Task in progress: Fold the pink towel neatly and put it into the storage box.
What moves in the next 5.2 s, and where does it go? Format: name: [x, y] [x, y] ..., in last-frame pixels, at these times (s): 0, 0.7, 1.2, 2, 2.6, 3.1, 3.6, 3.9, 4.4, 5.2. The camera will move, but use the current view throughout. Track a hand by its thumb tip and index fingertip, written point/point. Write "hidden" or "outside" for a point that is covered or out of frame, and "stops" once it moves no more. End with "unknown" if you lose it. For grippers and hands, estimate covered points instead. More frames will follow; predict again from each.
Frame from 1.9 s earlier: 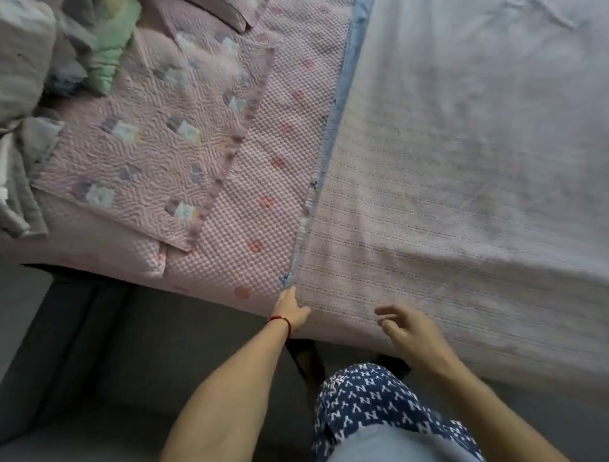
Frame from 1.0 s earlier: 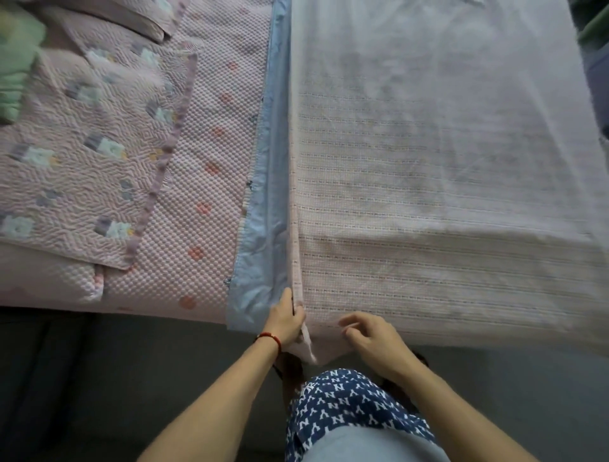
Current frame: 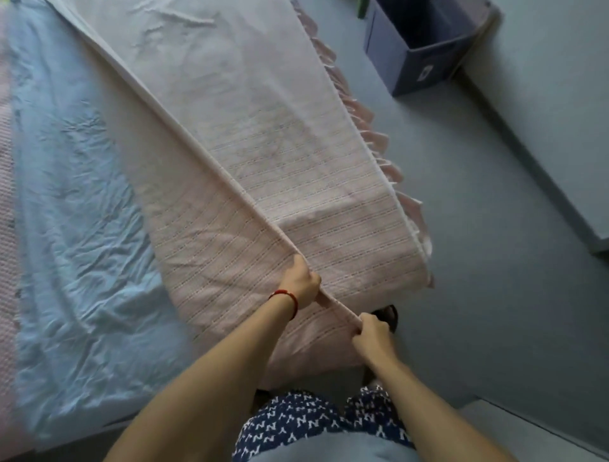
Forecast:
pink striped towel: [243, 138] [201, 155] [201, 155] [201, 155] [201, 155] [201, 155] [201, 155] [201, 155] [201, 155] outside
left hand: [313, 274]/[305, 272] [387, 221]/[383, 210] outside outside outside outside outside outside outside outside
right hand: [358, 335]/[357, 333] [456, 206]/[447, 206] outside outside outside outside outside outside outside outside

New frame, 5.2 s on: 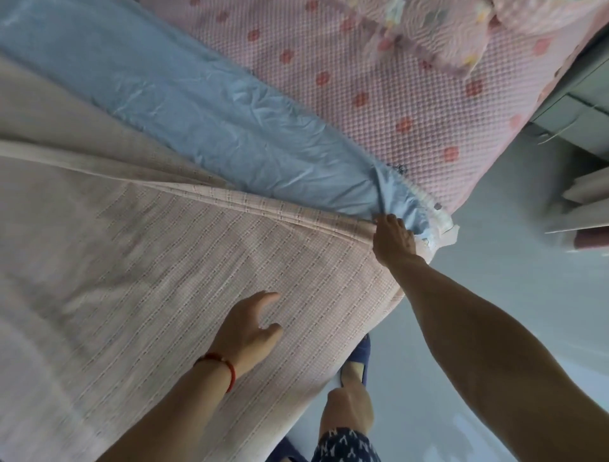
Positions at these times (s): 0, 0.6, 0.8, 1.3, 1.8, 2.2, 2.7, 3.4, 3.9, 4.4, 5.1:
pink striped towel: [133, 295] [74, 326] [23, 377] [2, 382] outside outside [59, 404] [52, 427] [47, 423] [58, 401] [58, 396]
left hand: [278, 324]/[279, 291] [249, 340]/[256, 350] [195, 390]/[200, 394] outside outside outside outside outside outside outside outside
right hand: [383, 240]/[380, 218] [313, 386]/[318, 398] [263, 457]/outside outside outside outside outside outside outside outside outside

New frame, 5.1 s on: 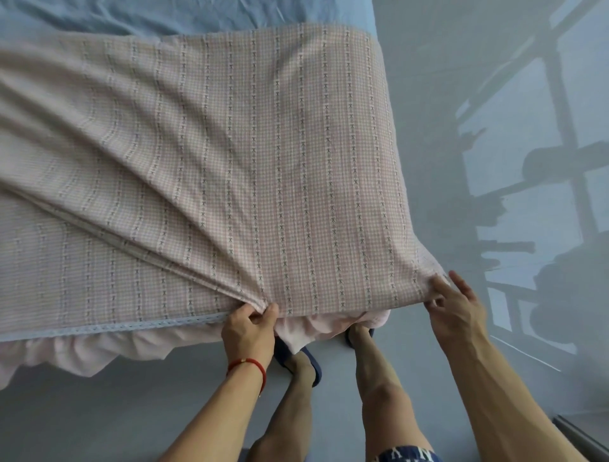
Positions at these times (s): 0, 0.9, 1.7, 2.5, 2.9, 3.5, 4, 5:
pink striped towel: [152, 181] [50, 208] [35, 200] [25, 197] outside outside outside outside
left hand: [272, 303]/[272, 315] [144, 319]/[153, 321] [74, 283]/[52, 260] [60, 294]/[71, 267] outside outside outside outside
right hand: [430, 280]/[443, 272] [281, 282]/[279, 252] [184, 279]/[159, 211] [184, 302]/[187, 224] outside outside outside [74, 318]/[70, 322]

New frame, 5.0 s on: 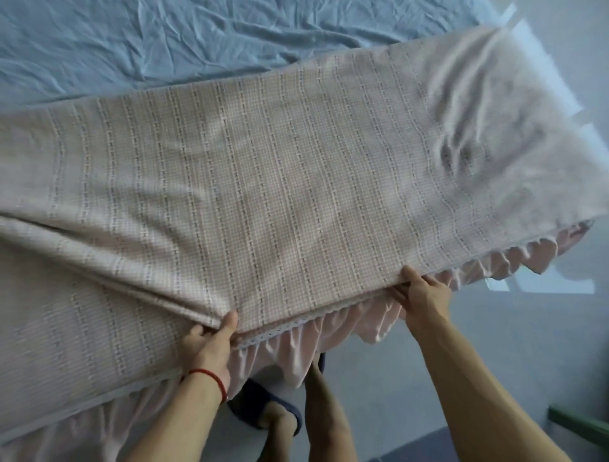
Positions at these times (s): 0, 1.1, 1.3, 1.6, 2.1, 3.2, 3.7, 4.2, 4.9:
pink striped towel: [247, 205] [194, 218] [187, 223] [166, 221] [144, 224] [68, 256] [45, 251] [57, 256] [83, 257]
left hand: [236, 313]/[227, 322] [101, 293]/[39, 280] [107, 284]/[69, 278] [114, 289]/[49, 263] [116, 286]/[64, 260] outside outside outside outside
right hand: [403, 270]/[399, 275] [195, 291]/[186, 243] [168, 274]/[177, 218] [169, 277]/[186, 220] [174, 275]/[187, 220] outside [82, 325]/[95, 343] [144, 352]/[140, 361] [161, 357]/[159, 363]

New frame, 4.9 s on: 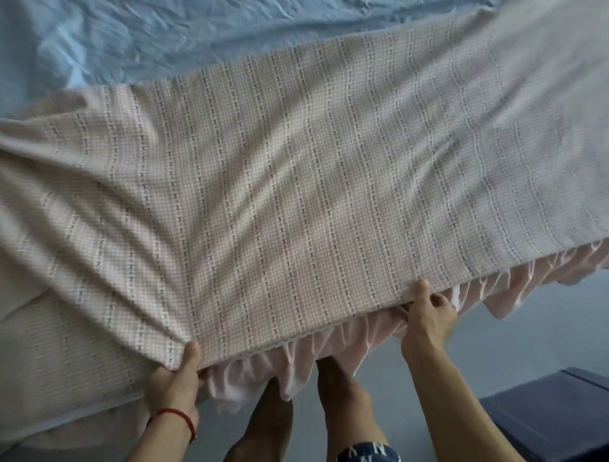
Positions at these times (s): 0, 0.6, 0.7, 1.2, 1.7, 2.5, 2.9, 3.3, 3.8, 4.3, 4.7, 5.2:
pink striped towel: [333, 186] [333, 188] [331, 187] [304, 189] [228, 203] [161, 234] [155, 238] [130, 254] [208, 226] [217, 205] [199, 197] [132, 169]
left hand: [193, 338]/[195, 362] [204, 337]/[196, 358] [195, 339]/[190, 355] [74, 337]/[50, 320] [113, 335]/[80, 306] outside outside outside outside outside outside outside
right hand: [421, 279]/[412, 285] [422, 281]/[456, 286] [369, 280]/[399, 258] [179, 330]/[168, 277] [192, 317]/[179, 273] [85, 353]/[92, 339] [21, 378]/[50, 381] [30, 403]/[28, 403] [57, 409]/[52, 416] [55, 408]/[50, 416] [27, 401]/[44, 425] outside

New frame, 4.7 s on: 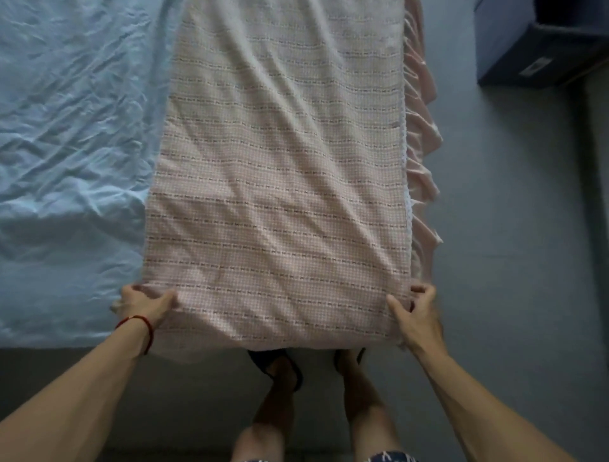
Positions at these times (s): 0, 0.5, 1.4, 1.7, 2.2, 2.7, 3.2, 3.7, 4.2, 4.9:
pink striped towel: [285, 105] [286, 39] [301, 65] [307, 86] [304, 124] [294, 137] [301, 141] [299, 147] [294, 152] [269, 100]
left hand: [177, 298]/[145, 295] [131, 307]/[124, 324] [114, 360]/[90, 359] [111, 371]/[89, 404] [124, 368]/[114, 389] [135, 368]/[127, 386] [143, 368]/[140, 380] [144, 366]/[143, 377] [142, 367]/[141, 375] [77, 396]/[75, 416]
right hand: [388, 296]/[410, 293] [405, 318]/[408, 328] [382, 374]/[387, 369] [372, 354]/[390, 342] [370, 343]/[398, 346] [367, 337]/[379, 342] [367, 337]/[383, 336] [371, 338]/[379, 343] [364, 338]/[382, 339] [418, 394]/[422, 403]

